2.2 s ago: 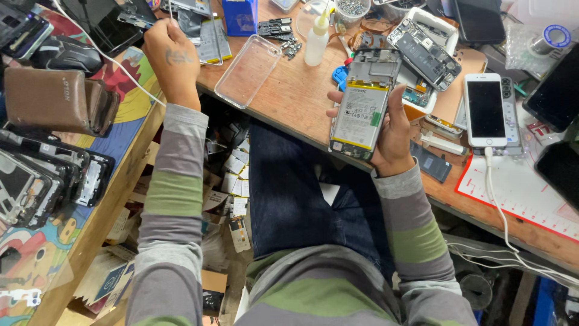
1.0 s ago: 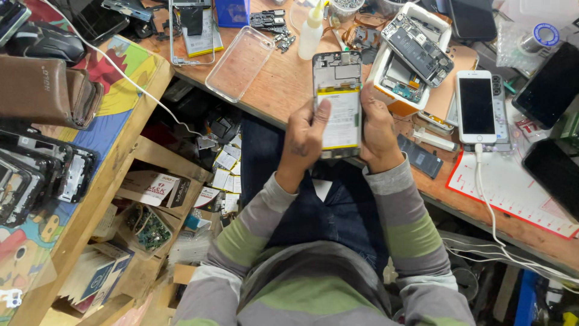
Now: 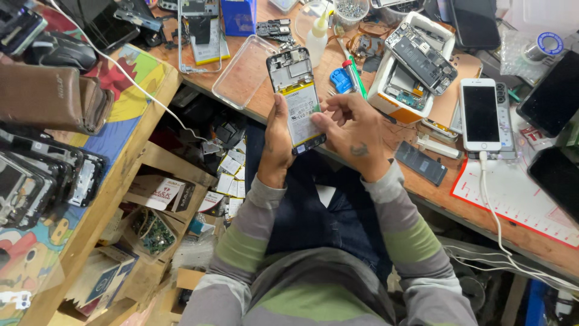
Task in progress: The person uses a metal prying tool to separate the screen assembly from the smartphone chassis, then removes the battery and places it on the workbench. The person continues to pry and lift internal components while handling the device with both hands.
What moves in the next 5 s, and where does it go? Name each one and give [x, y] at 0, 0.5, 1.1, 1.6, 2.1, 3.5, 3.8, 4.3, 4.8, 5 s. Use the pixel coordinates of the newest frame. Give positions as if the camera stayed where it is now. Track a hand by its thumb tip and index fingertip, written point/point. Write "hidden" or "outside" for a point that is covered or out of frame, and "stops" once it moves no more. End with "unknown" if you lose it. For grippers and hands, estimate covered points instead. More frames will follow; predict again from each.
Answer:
phone chassis with orange flex cable: [297, 100] [302, 97] [305, 95] [296, 98] [299, 102] [279, 105] [281, 105] [281, 106] [273, 106] [253, 99]
white phone battery with yellow edges: [302, 112] [307, 111] [311, 112] [333, 114] [350, 113] [341, 111] [342, 109] [345, 114] [348, 118] [359, 121]
left hand: [273, 97]/[306, 89] [278, 83]/[314, 73] [275, 81]/[314, 71] [268, 86]/[308, 71] [272, 87]/[313, 90] [251, 91]/[294, 93] [250, 92]/[295, 95] [250, 91]/[295, 94] [244, 91]/[289, 93] [219, 88]/[269, 87]
right hand: [318, 117]/[329, 106] [323, 109]/[330, 113] [335, 103]/[335, 108] [350, 111]/[357, 99] [362, 117]/[368, 101] [377, 120]/[362, 106] [355, 119]/[362, 97] [355, 122]/[362, 106] [355, 123]/[364, 114] [353, 128]/[365, 122]

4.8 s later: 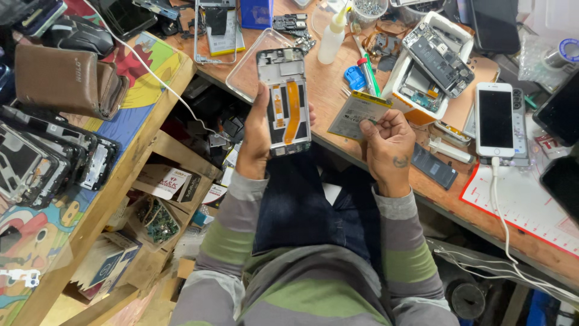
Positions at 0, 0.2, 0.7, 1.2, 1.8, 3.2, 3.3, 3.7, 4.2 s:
phone chassis with orange flex cable: [284, 101] [265, 94] [248, 96] [171, 98] [132, 103] [314, 91] [311, 90] [308, 87] [302, 106]
white phone battery with yellow edges: [358, 116] [369, 120] [347, 125] [260, 159] hidden hidden hidden hidden hidden
left hand: [256, 85]/[300, 89] [232, 81]/[281, 82] [209, 86]/[265, 80] [110, 92]/[189, 76] [81, 107]/[155, 85] [289, 69]/[329, 82] [284, 68]/[325, 77] [300, 76]/[318, 77] [304, 110]/[304, 104]
right hand: [365, 121]/[374, 113] [363, 127]/[376, 121] [356, 130]/[368, 131] [268, 160]/[275, 154] [222, 155]/[216, 144] [329, 86]/[331, 66] [330, 90]/[332, 75] [343, 128]/[346, 123] [375, 120]/[375, 111]

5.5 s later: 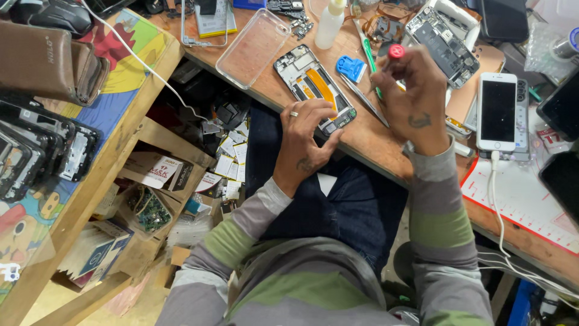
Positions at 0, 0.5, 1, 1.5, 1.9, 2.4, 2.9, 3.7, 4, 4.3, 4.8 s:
phone chassis with orange flex cable: [315, 90] [312, 90] [311, 89] [309, 89] [311, 89] [311, 88] [310, 88] [310, 89] [309, 89] [308, 91] [301, 77]
red-capped screwdriver: [389, 60] [366, 84] [365, 90] [361, 84] [362, 89] [360, 86] [362, 86] [371, 80] [373, 81] [386, 78] [493, 62]
left hand: [340, 132]/[333, 113] [338, 132]/[330, 123] [339, 131]/[331, 122] [340, 130]/[331, 122] [339, 130]/[332, 118] [339, 130]/[331, 119] [339, 130]/[331, 119] [338, 126]/[332, 109] [346, 120]/[339, 109] [343, 117]/[338, 114] [402, 52]/[398, 53]
right hand: [374, 73]/[387, 65] [352, 98]/[380, 60] [345, 100]/[374, 69] [348, 100]/[364, 63] [349, 99]/[368, 67] [350, 99]/[369, 63] [350, 102]/[370, 64] [362, 90]/[391, 50] [364, 91]/[392, 54] [373, 85]/[409, 51] [475, 59]/[550, 41]

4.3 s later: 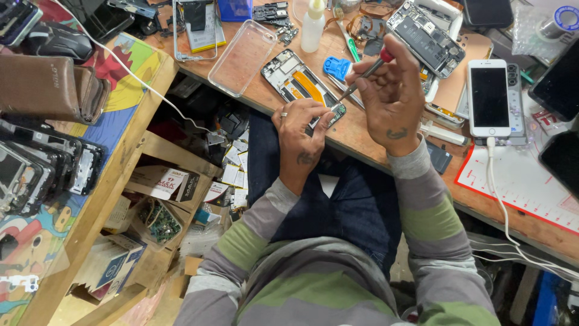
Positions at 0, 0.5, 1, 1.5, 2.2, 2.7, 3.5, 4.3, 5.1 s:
phone chassis with orange flex cable: [303, 92] [295, 80] [295, 80] [295, 80] [301, 89] stops
red-capped screwdriver: [369, 72] [475, 47] [489, 50] [482, 57] [353, 88] [346, 90] [340, 94] [345, 97] [348, 96]
left hand: [332, 114]/[328, 112] [384, 46]/[381, 47] outside [391, 7]/outside [338, 131]/[331, 102] [332, 128]/[327, 106] stops
right hand: [358, 81]/[388, 44] [456, 46]/[529, 22] [472, 52]/[540, 24] [466, 59]/[528, 31] [343, 102]/[364, 69] [337, 104]/[354, 72] [334, 111]/[342, 84] [336, 110]/[349, 77] [338, 106]/[350, 74]

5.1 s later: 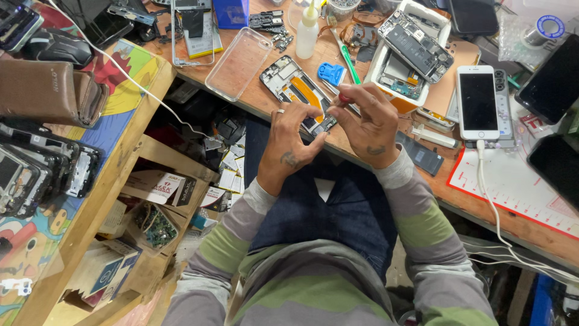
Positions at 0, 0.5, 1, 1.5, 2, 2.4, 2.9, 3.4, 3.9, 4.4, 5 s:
phone chassis with orange flex cable: [299, 96] [299, 97] [302, 96] [307, 96] [312, 85] [312, 85] [312, 85] [312, 85] [303, 91] [304, 92] [307, 97]
red-capped screwdriver: [339, 102] [339, 94] [352, 88] [360, 86] [416, 72] [442, 74] [436, 76] [429, 74] [393, 82] [382, 83] [351, 105]
left hand: [324, 136]/[319, 115] [325, 136]/[320, 115] [328, 132]/[321, 116] [325, 121]/[321, 119] [350, 91]/[345, 89] [377, 1]/[371, 12] outside/[354, 10] [367, 58]/[361, 61] [346, 113]/[334, 113] [346, 113]/[334, 115] [327, 111]/[326, 105]
right hand: [330, 112]/[340, 82] [331, 112]/[346, 74] [342, 102]/[368, 62] [350, 98]/[379, 60] [405, 77]/[458, 53] [431, 78]/[488, 61] [426, 82]/[480, 62] [419, 79]/[462, 54] [390, 87]/[411, 56] [378, 91]/[389, 65] [350, 108]/[346, 97]

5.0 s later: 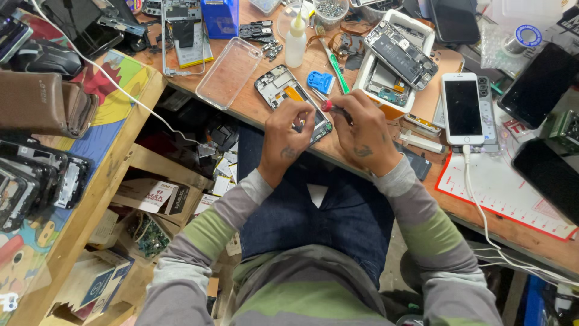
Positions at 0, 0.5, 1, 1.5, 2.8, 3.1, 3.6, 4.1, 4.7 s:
red-capped screwdriver: [336, 110] [321, 91] [322, 97] stops
left hand: [312, 116]/[311, 109] [305, 116]/[300, 112] [305, 115]/[300, 113] [298, 115]/[299, 108] [295, 121]/[302, 112] stops
right hand: [334, 113]/[330, 102] [330, 104]/[328, 90] [327, 117]/[323, 98] [333, 112]/[325, 100] [330, 132]/[313, 123] [328, 141]/[315, 131] [325, 145]/[314, 133] [330, 117]/[325, 101] [325, 133]/[311, 118]

